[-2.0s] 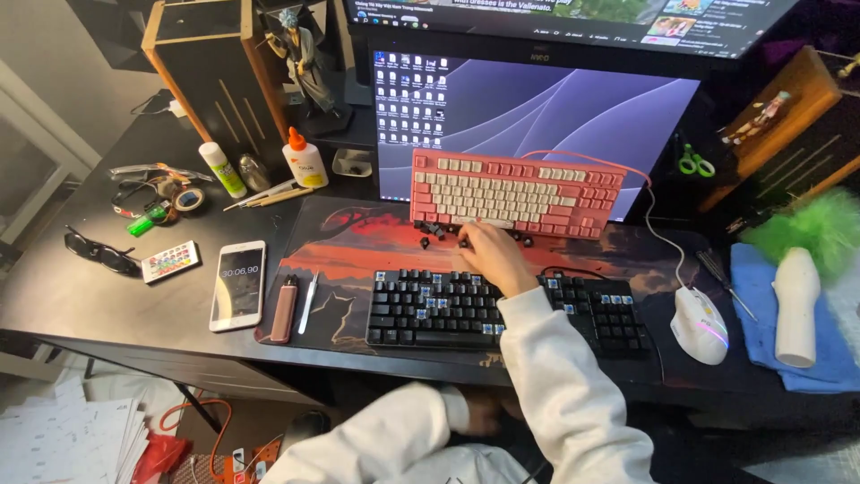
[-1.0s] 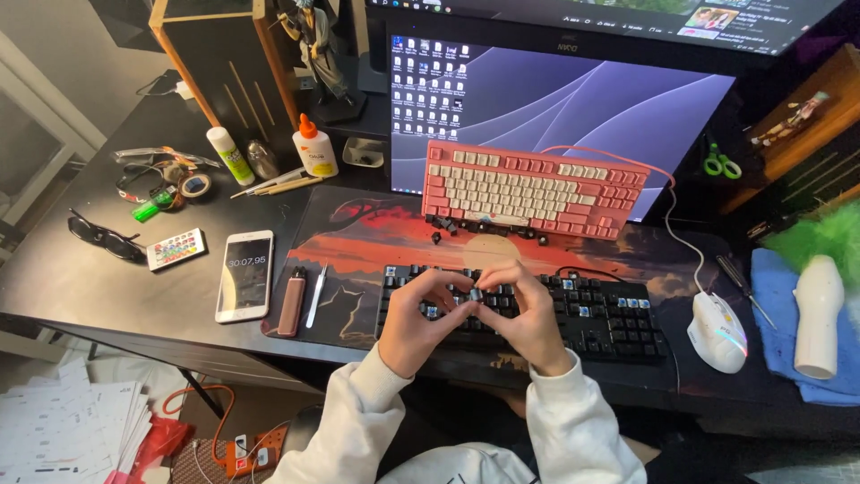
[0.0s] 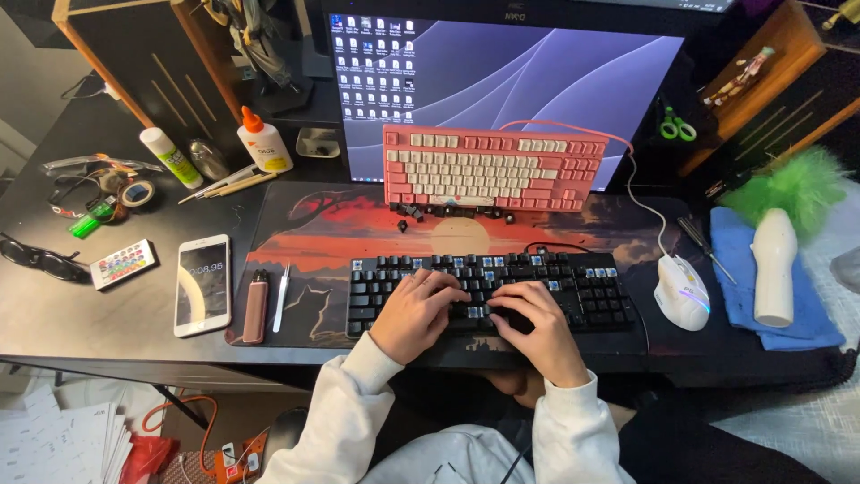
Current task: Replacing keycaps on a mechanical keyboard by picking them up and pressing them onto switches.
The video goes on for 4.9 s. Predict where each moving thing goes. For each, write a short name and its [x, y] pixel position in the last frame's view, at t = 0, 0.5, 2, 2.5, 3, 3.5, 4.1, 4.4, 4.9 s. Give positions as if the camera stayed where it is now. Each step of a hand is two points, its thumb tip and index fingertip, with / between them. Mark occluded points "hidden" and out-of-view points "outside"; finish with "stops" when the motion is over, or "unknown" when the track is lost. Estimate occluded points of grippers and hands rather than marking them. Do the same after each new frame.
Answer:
black keycap: hidden hidden hidden hidden [450, 220] [452, 224] [571, 246] [590, 261] [571, 278]
left hand: [446, 308]/[461, 299] [459, 324]/[480, 312] [463, 336]/[464, 303] [462, 335]/[463, 305] [463, 336]/[464, 304] [459, 338]/[464, 304] [460, 331]/[468, 292] [424, 332]/[424, 254] [411, 332]/[398, 242]
right hand: [492, 314]/[491, 303] [493, 314]/[490, 305] [455, 224]/[461, 216] [450, 226]/[453, 220] [456, 230]/[450, 217] [459, 228]/[450, 219] [569, 255]/[562, 242] [591, 270]/[587, 257] [571, 284]/[567, 275]

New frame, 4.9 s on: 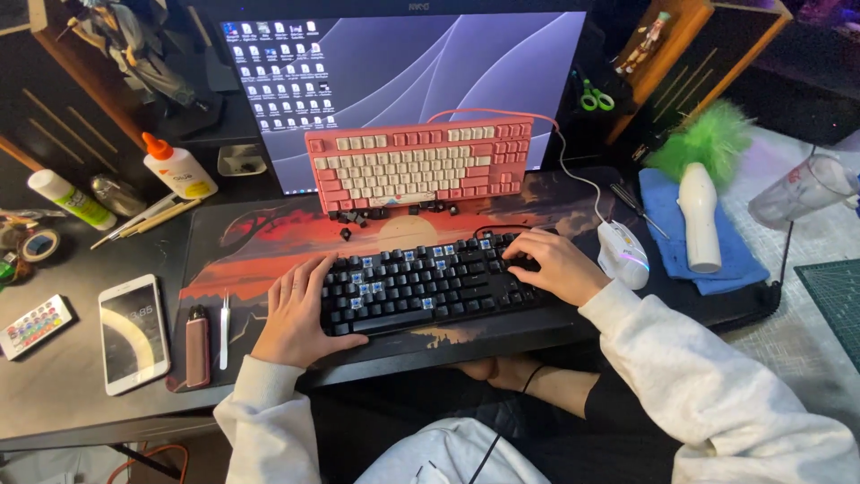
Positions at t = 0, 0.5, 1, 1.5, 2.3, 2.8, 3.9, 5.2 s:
black keycap: [511, 261] [510, 263] [509, 261] [509, 261] [489, 240] [488, 238] hidden hidden
right hand: [512, 267]/[507, 258] [510, 267]/[509, 261] [510, 265]/[508, 261] [509, 264]/[507, 258] [492, 242]/[489, 240] [491, 242]/[487, 236] [425, 213]/[412, 209] [506, 265]/[504, 258]

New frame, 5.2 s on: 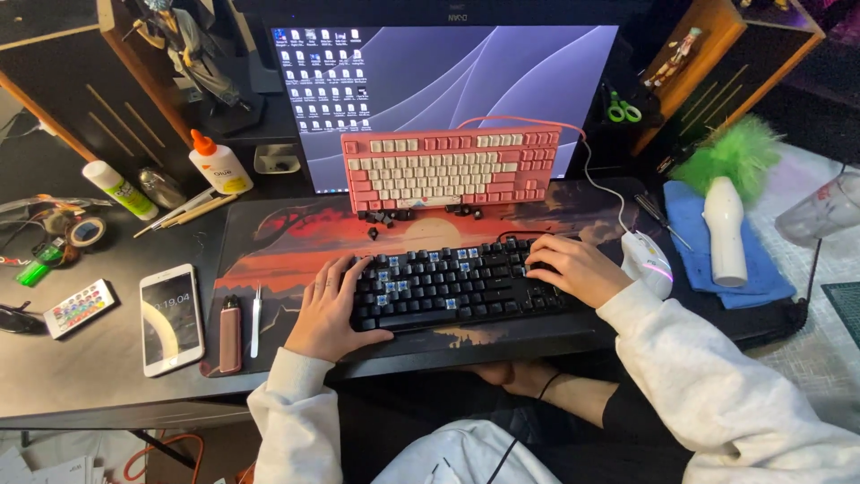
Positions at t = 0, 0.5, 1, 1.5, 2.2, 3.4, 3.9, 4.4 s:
black keycap: hidden hidden hidden hidden hidden [475, 238] [493, 255] [550, 241]
right hand: [531, 268]/[528, 261] [529, 270]/[529, 266] [527, 272]/[535, 275] [529, 273]/[538, 278] [496, 232]/[501, 225] [476, 241]/[467, 228] [496, 262]/[486, 242] [549, 251]/[541, 227]

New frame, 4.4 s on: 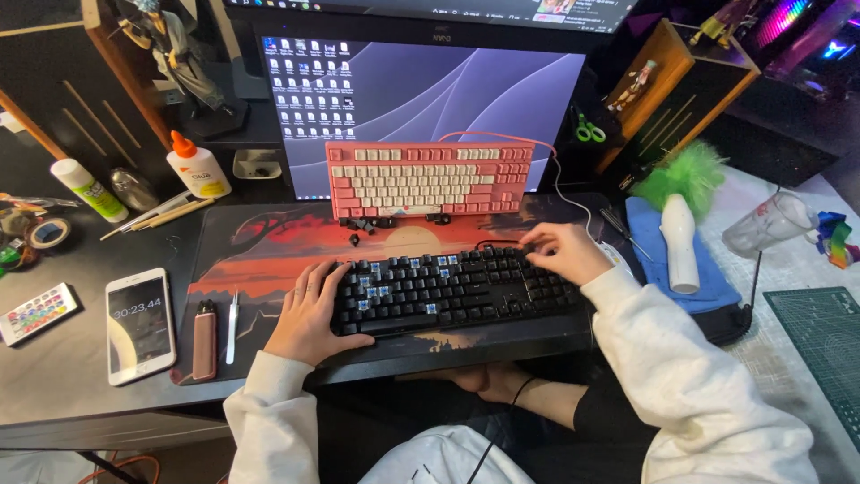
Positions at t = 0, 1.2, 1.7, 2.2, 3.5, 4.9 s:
black keycap: hidden hidden hidden [343, 250] [369, 283] hidden
left hand: [370, 343]/[349, 265] [370, 343]/[348, 265] [369, 345]/[345, 265] [373, 340]/[337, 257] [334, 299]/[359, 294] [345, 292]/[355, 292]
right hand: [525, 259]/[518, 236] [534, 262]/[531, 257] [421, 234]/[414, 230] [344, 257]/[337, 242] [375, 290]/[372, 285] [338, 232]/[346, 226]

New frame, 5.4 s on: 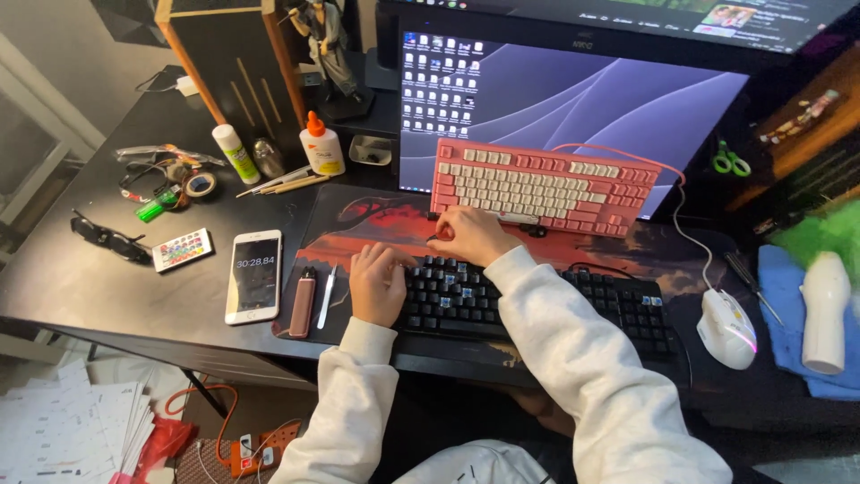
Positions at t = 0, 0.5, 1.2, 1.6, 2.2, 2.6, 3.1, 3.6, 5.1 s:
black keycap: [434, 238] [460, 261] [461, 266] hidden hidden hidden hidden hidden hidden
black keycap: hidden hidden hidden [452, 228] [448, 240] [449, 263] [463, 264] [540, 258] hidden
left hand: [396, 265]/[415, 267] [403, 267]/[427, 270] [407, 268]/[427, 272] [408, 270]/[427, 273] [412, 261]/[429, 258] [443, 268]/[443, 256] [449, 272]/[451, 266] [438, 266]/[440, 263] [429, 264]/[430, 262]
right hand: [432, 243]/[438, 231] [466, 263]/[464, 257] [463, 268]/[466, 262] [454, 234]/[455, 237] [447, 251]/[443, 233] [453, 271]/[446, 255] [469, 272]/[458, 254] [539, 266]/[540, 251] [495, 245]/[488, 236]

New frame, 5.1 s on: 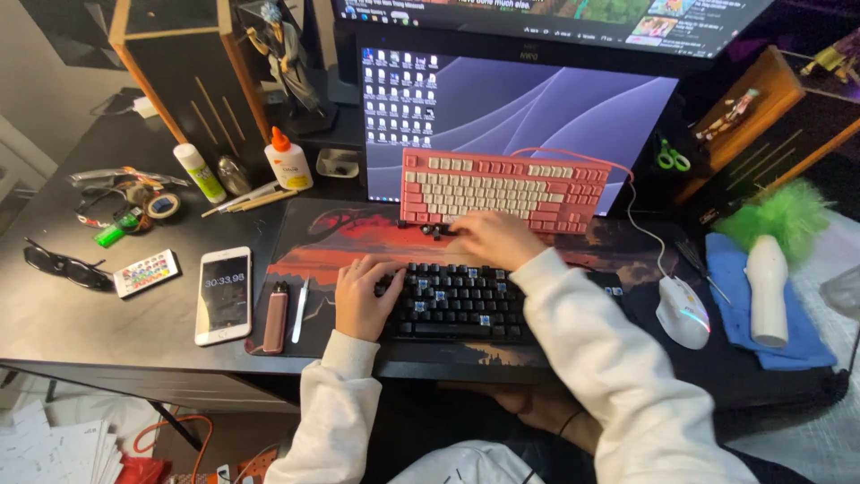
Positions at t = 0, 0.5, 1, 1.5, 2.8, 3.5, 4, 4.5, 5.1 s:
black keycap: hidden [425, 239] [428, 280] [419, 268] hidden hidden hidden hidden hidden
black keycap: hidden hidden hidden hidden [402, 225] [407, 255] [427, 279] [442, 292] hidden
left hand: [402, 269]/[403, 268] [398, 267]/[400, 265] [424, 280]/[429, 262] [380, 272]/[394, 253] [355, 286]/[379, 261] [398, 272]/[397, 248] [421, 286]/[416, 251] [412, 302]/[438, 297] [408, 305]/[437, 300]
right hand: [465, 248]/[458, 240] [427, 248]/[426, 239] [421, 288]/[427, 271] [415, 280]/[410, 267] [414, 227]/[407, 218] [404, 263]/[409, 249] [430, 284]/[426, 274] [445, 298]/[446, 291] [444, 249]/[435, 242]

